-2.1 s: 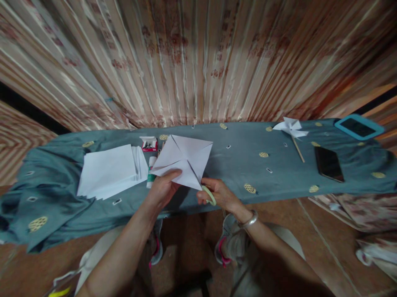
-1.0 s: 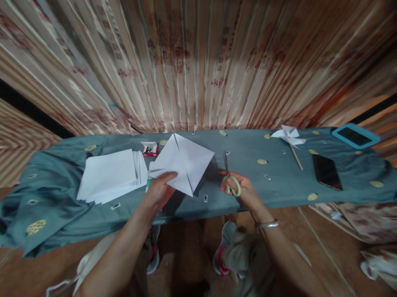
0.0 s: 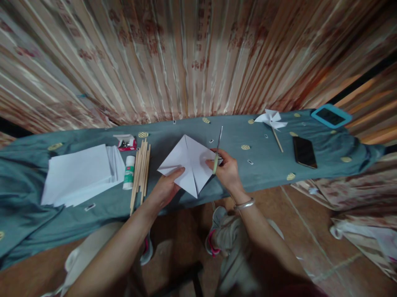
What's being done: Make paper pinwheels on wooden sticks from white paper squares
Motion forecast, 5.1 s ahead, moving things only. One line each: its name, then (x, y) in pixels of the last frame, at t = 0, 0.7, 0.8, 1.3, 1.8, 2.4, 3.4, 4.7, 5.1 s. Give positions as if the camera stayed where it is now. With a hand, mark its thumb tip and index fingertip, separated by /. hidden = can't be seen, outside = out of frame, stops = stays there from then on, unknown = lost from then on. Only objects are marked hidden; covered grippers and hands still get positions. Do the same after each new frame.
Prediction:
white paper square with diagonal cuts: (189, 165) (181, 168) (181, 167) (180, 169) (178, 168) stops
green-handled scissors: (217, 155) (226, 147) (225, 147) stops
green and white glue stick: (129, 173) (129, 173) (129, 173) (129, 173) (129, 173) (129, 173) (130, 177) (182, 179) (212, 161)
white glue stick cap: (130, 161) (130, 161) (130, 161) (130, 161) (130, 161) (130, 161) (128, 163) (121, 170) (127, 170)
left hand: (187, 169)/(186, 162) (175, 161)/(177, 159) (175, 161)/(177, 160) (172, 172)/(158, 152) (181, 189)/(186, 179) (154, 168)/(160, 166) (95, 162)/(91, 154) (129, 172)/(129, 162) (129, 173)/(132, 162)
right hand: (206, 161)/(209, 151) (223, 154)/(232, 144) (225, 154)/(231, 145) (225, 153)/(224, 151) (194, 163)/(193, 160) (166, 160)/(161, 158) (123, 167)/(131, 161) (177, 185)/(181, 175) (211, 164)/(216, 161)

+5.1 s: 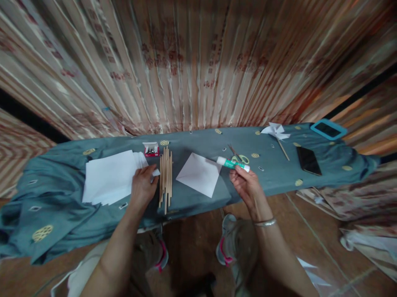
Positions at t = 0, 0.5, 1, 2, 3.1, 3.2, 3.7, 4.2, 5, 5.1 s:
green and white glue stick: (234, 165) (219, 158) (216, 159) (210, 163) (203, 163) stops
white glue stick cap: (156, 172) (152, 164) stops
left hand: (157, 176)/(158, 165) (201, 184)/(204, 175) (202, 187)/(205, 178) stops
right hand: (234, 167)/(237, 165) (218, 151)/(219, 157) unknown

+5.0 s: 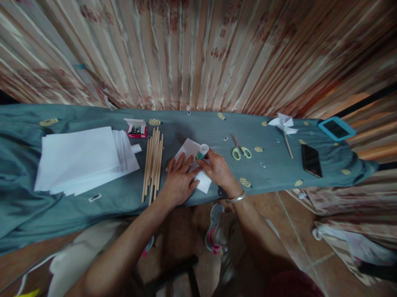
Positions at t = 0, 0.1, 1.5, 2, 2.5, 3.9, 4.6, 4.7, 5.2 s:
green and white glue stick: (202, 153) (201, 153) (176, 135) (157, 139) (164, 146) (161, 151) (145, 160) stops
white glue stick cap: (136, 148) (136, 148) (136, 148) (134, 150) (143, 151) (132, 152) (124, 149) (123, 149) (127, 151)
left hand: (197, 181)/(201, 169) (197, 180)/(201, 169) (194, 180)/(196, 166) (133, 158)/(135, 141) (143, 156)/(144, 145) (129, 155)/(133, 147) (128, 150)/(127, 147) (128, 150)/(127, 147) (129, 153)/(128, 145)
right hand: (198, 159)/(199, 156) (198, 158)/(198, 156) (174, 140)/(176, 140) (152, 141)/(157, 140) (165, 148)/(167, 145) (166, 150)/(167, 152) (151, 164)/(154, 159) (150, 164)/(154, 159) (148, 163)/(156, 156)

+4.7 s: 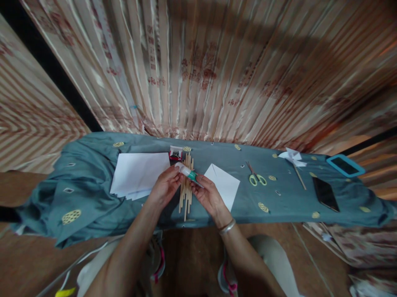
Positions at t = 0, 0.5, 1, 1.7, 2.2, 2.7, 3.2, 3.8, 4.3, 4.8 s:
white paper square with diagonal cuts: (221, 185) (221, 185) (221, 185) (221, 185) (221, 185) (229, 182) (231, 181) (229, 175) (227, 173) (227, 177)
green and white glue stick: (192, 176) (194, 174) (196, 174) (201, 156) (197, 157) stops
white glue stick cap: (179, 167) (181, 168) (185, 171) (196, 155) (200, 165) stops
left hand: (181, 168)/(180, 165) (183, 170)/(180, 164) (188, 173)/(184, 166) (201, 182)/(201, 181) (210, 191)/(213, 188) (220, 207)/(225, 200) (222, 204)/(223, 199) (221, 195)/(221, 196) (222, 196)/(220, 192) (222, 201)/(223, 196)
right hand: (196, 179)/(196, 176) (196, 178)/(198, 174) (196, 179)/(197, 173) (201, 158)/(200, 154) (205, 154)/(207, 152) (234, 195)/(228, 189) (236, 207)/(227, 192) (230, 194)/(228, 193) (228, 192)/(226, 192) (239, 207)/(230, 192)

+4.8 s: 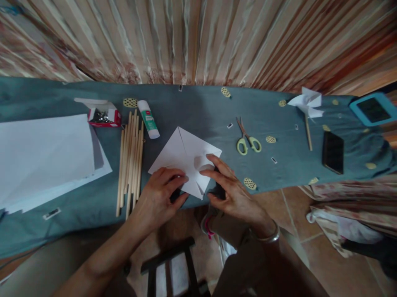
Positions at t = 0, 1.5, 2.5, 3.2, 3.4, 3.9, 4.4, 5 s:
white paper square with diagonal cuts: (186, 162) (185, 158) (185, 157) (185, 158) (185, 158) (187, 161) (190, 164) (197, 169)
left hand: (186, 190)/(188, 182) (184, 177)/(185, 171) (185, 175)/(186, 175) (184, 176)/(186, 175) (185, 176)/(186, 175) (188, 178)/(186, 174) (186, 182)/(185, 167) (193, 180)/(194, 174)
right hand: (212, 192)/(200, 174) (199, 186)/(186, 172) (198, 182)/(189, 170) (194, 175)/(184, 165) (198, 172)/(186, 164) (212, 152)/(209, 139) (217, 155)/(214, 144) (224, 170)/(220, 159)

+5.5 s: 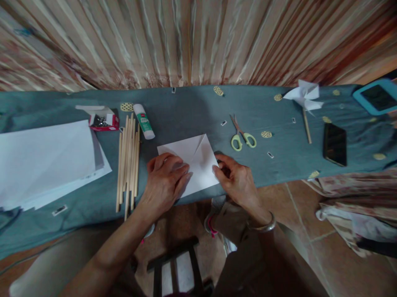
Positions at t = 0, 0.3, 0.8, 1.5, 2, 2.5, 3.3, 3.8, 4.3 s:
left hand: (190, 174)/(191, 170) (185, 176)/(189, 162) (189, 197)/(192, 188) (185, 194)/(190, 188) stops
right hand: (215, 167)/(213, 157) (215, 170)/(214, 156) (217, 172)/(207, 165) (200, 181)/(196, 177) (194, 176)/(191, 174) (193, 176)/(190, 173) (190, 175)/(189, 173) (190, 176)/(183, 175) (189, 177)/(182, 175)

